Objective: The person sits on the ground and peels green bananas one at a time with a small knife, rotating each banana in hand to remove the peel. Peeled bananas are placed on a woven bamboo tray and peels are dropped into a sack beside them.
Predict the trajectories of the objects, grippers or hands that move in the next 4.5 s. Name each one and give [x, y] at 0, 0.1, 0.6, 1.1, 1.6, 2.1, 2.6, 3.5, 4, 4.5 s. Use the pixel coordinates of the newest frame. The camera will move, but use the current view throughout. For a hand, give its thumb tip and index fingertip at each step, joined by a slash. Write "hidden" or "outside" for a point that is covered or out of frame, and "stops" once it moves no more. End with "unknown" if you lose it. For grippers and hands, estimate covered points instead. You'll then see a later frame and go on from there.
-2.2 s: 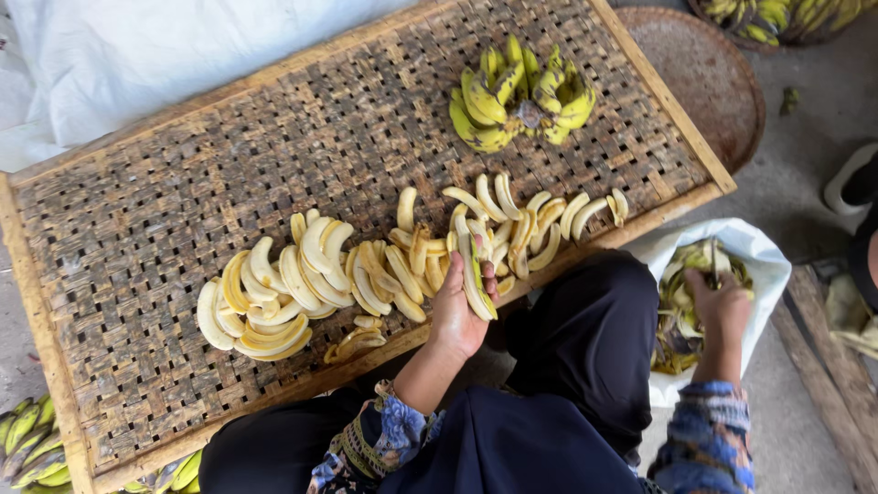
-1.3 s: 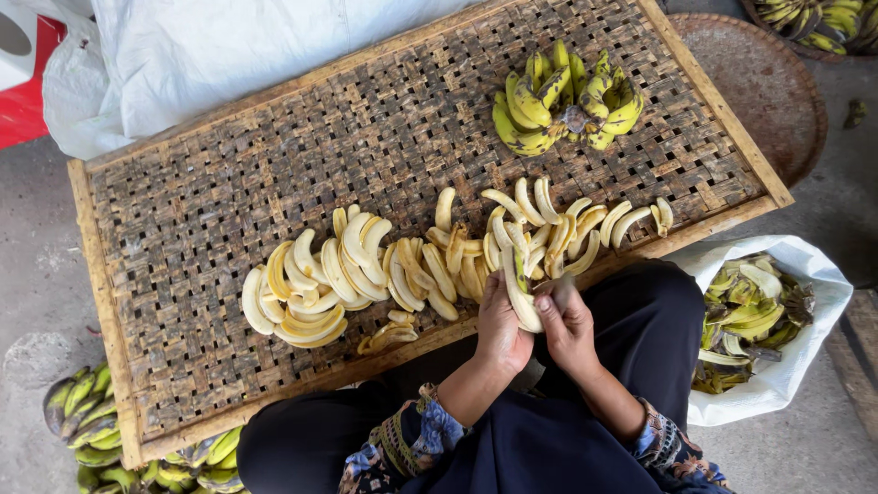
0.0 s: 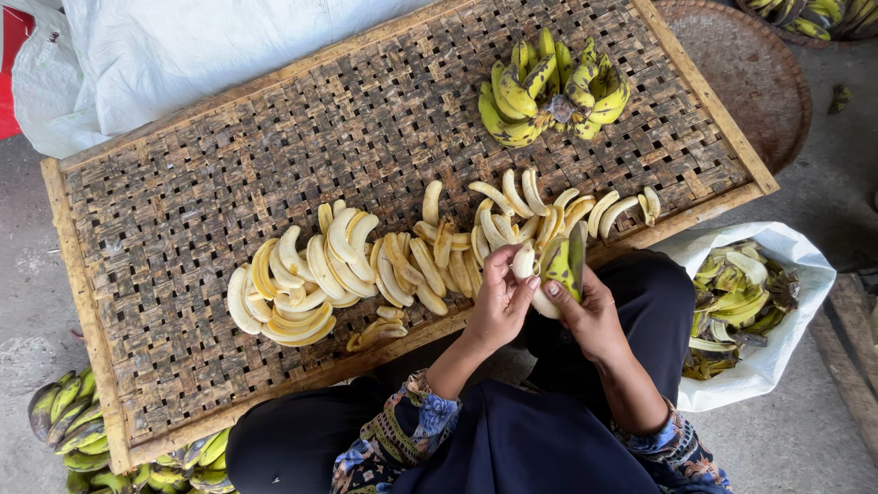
small knife: [578, 254] [600, 250] [561, 271] [520, 293] [476, 316] [472, 311] [468, 300] [472, 267] [479, 187] [635, 120]
banana: [532, 279] [531, 282] [472, 271] [467, 275] [444, 272] [451, 279] [458, 279] [487, 298] [455, 265] hidden
banana peel: [564, 263] [574, 258] [780, 273] hidden hidden hidden hidden hidden hidden hidden
left hand: [536, 280]/[521, 247] [532, 278]/[516, 245] [439, 243]/[463, 225] [437, 242]/[442, 227] [406, 246]/[419, 234] [411, 247]/[428, 236] [418, 249]/[435, 238] [476, 251]/[484, 250] [427, 219]/[453, 224] [402, 143]/[379, 131]
right hand: [549, 284]/[548, 270] [561, 277]/[560, 268] [747, 277]/[794, 272] [687, 273]/[694, 237] [495, 333]/[482, 293] [492, 328]/[483, 291] [492, 316]/[490, 286] [499, 284]/[494, 252] [514, 208]/[486, 180] [636, 143]/[640, 117]

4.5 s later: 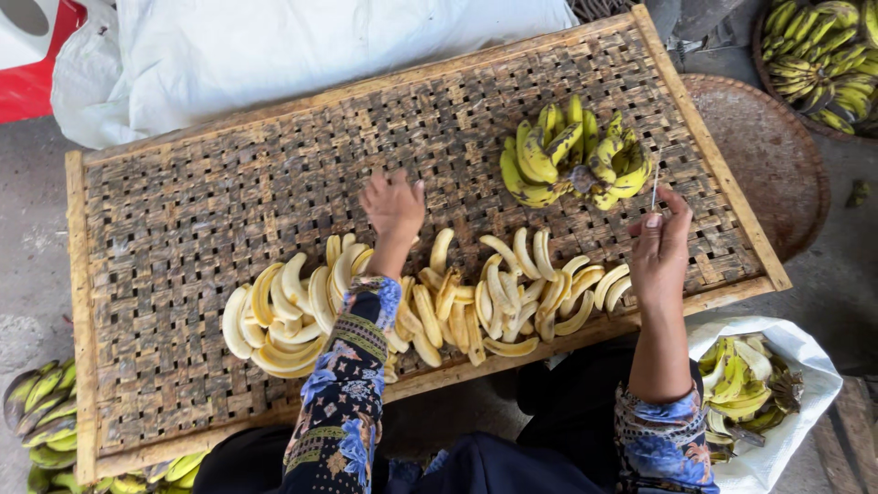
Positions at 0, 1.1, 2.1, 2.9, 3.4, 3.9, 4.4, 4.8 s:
small knife: [654, 195] [523, 239] [536, 289] hidden hidden [570, 325] [592, 320] [559, 335]
banana: hidden [515, 232] [505, 293] [467, 297] [524, 326] [517, 330] [529, 335] [484, 326]
left hand: [421, 179]/[400, 164] [513, 252]/[498, 219] [494, 307]/[493, 281] [435, 281]/[463, 270] [489, 301]/[516, 288] [490, 306]/[508, 294] [537, 332]/[529, 285] [469, 283]/[496, 272]
right hand: [653, 217]/[660, 193] [536, 259]/[545, 220] [546, 283]/[530, 284] [774, 348]/[775, 364] [631, 339]/[648, 314] [537, 334]/[535, 328] [558, 326]/[555, 329] [847, 356]/[831, 357]

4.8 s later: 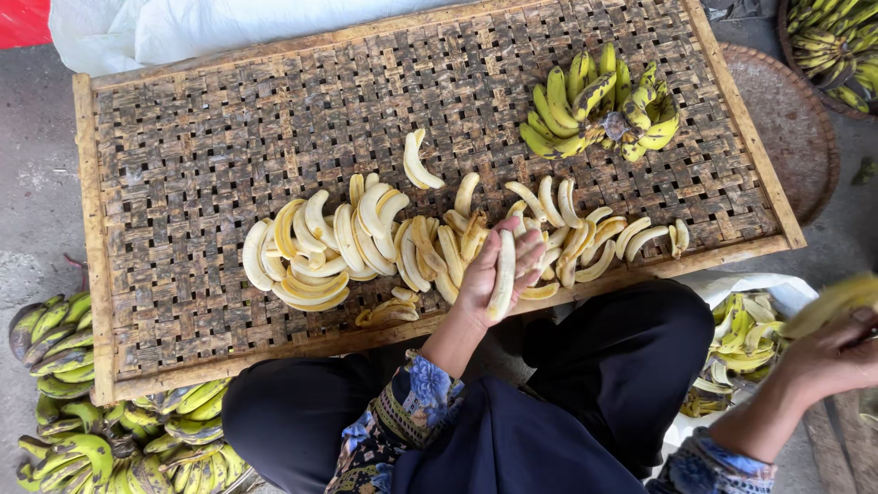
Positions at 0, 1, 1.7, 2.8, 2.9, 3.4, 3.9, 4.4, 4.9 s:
small knife: [577, 285] [497, 316] [491, 298] [500, 268] [498, 263] [477, 218] [640, 145] [613, 95] [551, 149]
banana: [502, 276] [466, 267] [493, 277] [511, 294] [511, 294] [481, 263] [421, 178] [431, 170] [444, 160]
banana: hidden hidden hidden hidden hidden hidden [581, 80] [582, 89] [482, 187]
banana peel: [831, 305] [763, 335] stops
left hand: [490, 232]/[517, 223] [420, 245]/[438, 223] [460, 235]/[482, 223] [497, 240]/[517, 243] [495, 238]/[516, 241] [470, 217]/[492, 211] [403, 140]/[396, 136] [452, 152]/[459, 150] [501, 208]/[486, 184]
right hand: [852, 315]/[835, 317] [512, 332]/[507, 291] [514, 315]/[517, 280] [526, 288]/[530, 257] [525, 282]/[528, 253] [517, 248]/[492, 220] [548, 125]/[589, 84] [585, 113]/[597, 98] [537, 195]/[536, 157]

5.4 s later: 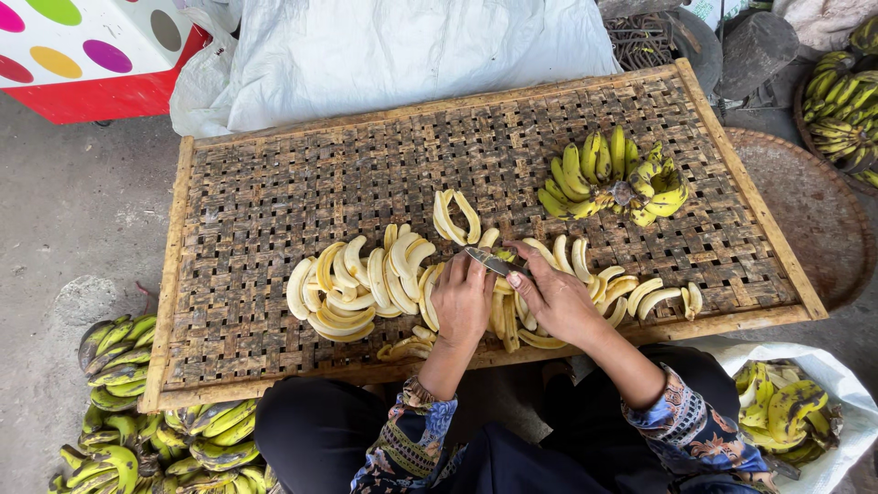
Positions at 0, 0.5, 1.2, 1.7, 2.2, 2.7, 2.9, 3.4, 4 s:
small knife: [491, 262] [530, 268] [503, 279] [508, 275] [513, 272] [834, 291] [845, 317] [866, 369] [498, 357]
banana: [499, 265] [503, 273] [480, 282] [483, 296] [485, 299] [486, 291] [473, 291] [495, 307] [481, 310]
banana peel: hidden hidden hidden hidden hidden [756, 273] outside hidden hidden
left hand: [492, 273]/[483, 249] [506, 281]/[497, 264] [464, 284]/[480, 264] [462, 286]/[478, 269] [465, 285]/[476, 275] [473, 272]/[488, 259] [452, 266]/[476, 259] [472, 275]/[488, 265] [454, 278]/[468, 268]
right hand: [509, 275]/[511, 240] [534, 253]/[518, 266] [484, 300]/[501, 272] [492, 294]/[503, 277] [501, 289]/[504, 275] [799, 296]/[797, 295] outside [867, 384]/outside [510, 371]/[506, 330]

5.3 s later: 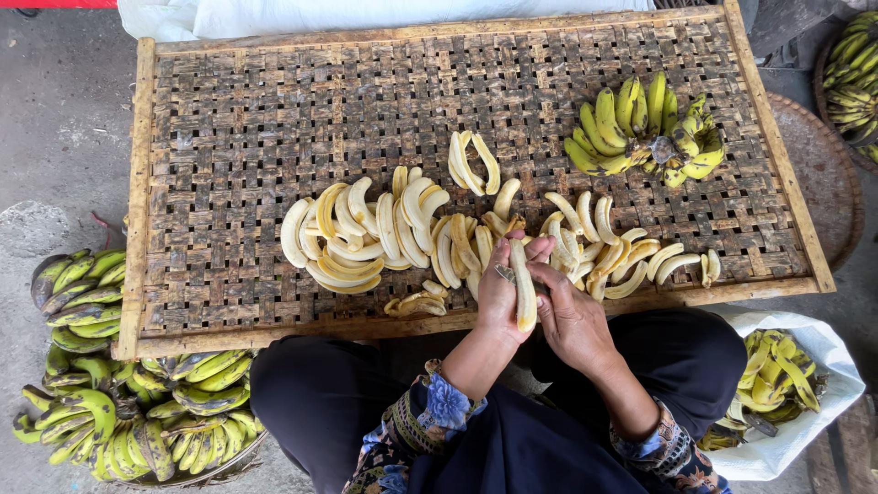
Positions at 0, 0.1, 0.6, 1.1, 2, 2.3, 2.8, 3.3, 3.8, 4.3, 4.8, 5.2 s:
small knife: [508, 273] [508, 267] [497, 239] [619, 128] [594, 213] [560, 233] [526, 242] [565, 253] [620, 243] [567, 256] [608, 257] [582, 278]
banana: [523, 284] [524, 286] [519, 285] [471, 193] [486, 180] stops
banana: hidden hidden hidden hidden [549, 209] [515, 225] [527, 245] [527, 248] [477, 239] [519, 276] [552, 279] [505, 268]
left hand: [501, 240]/[520, 236] [502, 242]/[520, 238] [497, 237]/[513, 232] [466, 162]/[464, 159] [533, 213]/[533, 192] [534, 237]/[513, 215] [523, 245]/[515, 224] [531, 257]/[514, 239] [451, 220]/[462, 199] [501, 243]/[513, 232] [552, 275]/[552, 244] [497, 231]/[509, 220]
right hand: [535, 297]/[534, 265] [535, 292]/[535, 258] [525, 269]/[521, 237] [574, 155]/[600, 102] [579, 217]/[566, 206] [561, 256]/[570, 219] [539, 261]/[550, 221] [582, 239]/[560, 249] [608, 257]/[612, 240] [536, 269]/[539, 261] [579, 271]/[584, 261] outside

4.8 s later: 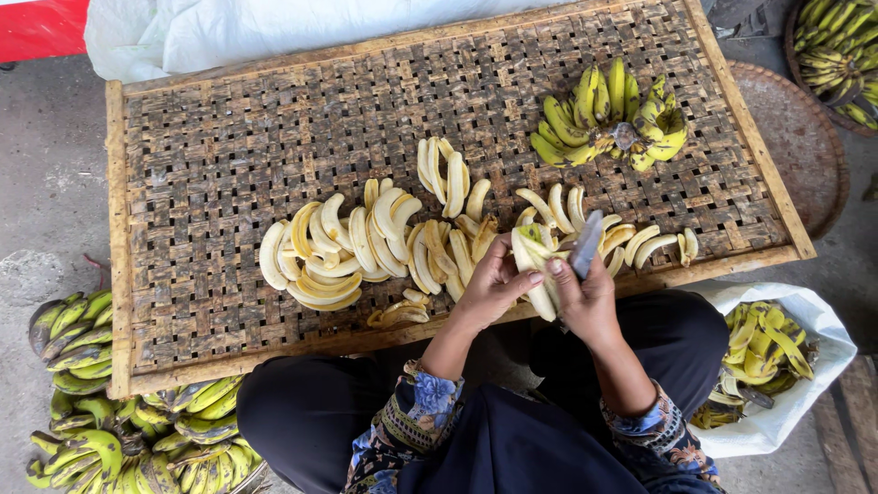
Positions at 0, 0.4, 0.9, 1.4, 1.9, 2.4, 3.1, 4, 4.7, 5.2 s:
small knife: [584, 247] [560, 270] [530, 299] [498, 331] [495, 317] [493, 281] [467, 232] hidden hidden [661, 54]
banana: [532, 274] [485, 268] [494, 274] [476, 274] [484, 279] [504, 288] [488, 274] [429, 213] [428, 205] [417, 192]
bunch of green bananas: [609, 118] [609, 118] [609, 118] [609, 118] [609, 118] [609, 118] [609, 118] [612, 136] [610, 137] [602, 124]
banana peel: hidden [877, 286] [754, 340] hidden hidden hidden hidden hidden hidden hidden
left hand: [532, 270]/[529, 239] [472, 233]/[484, 220] [467, 237]/[483, 222] [435, 243]/[452, 227] [447, 245]/[461, 232] [474, 242]/[496, 234] [462, 232]/[477, 219] [415, 191]/[398, 183] [413, 201]/[416, 194] [463, 205]/[467, 198]
right hand: [558, 263]/[562, 253] outside [806, 309]/[863, 317] [513, 347]/[508, 304] [513, 332]/[512, 294] [520, 302]/[517, 269] [494, 253]/[486, 225] [579, 64]/[613, 56] [565, 87]/[586, 82] [635, 52]/[645, 50]

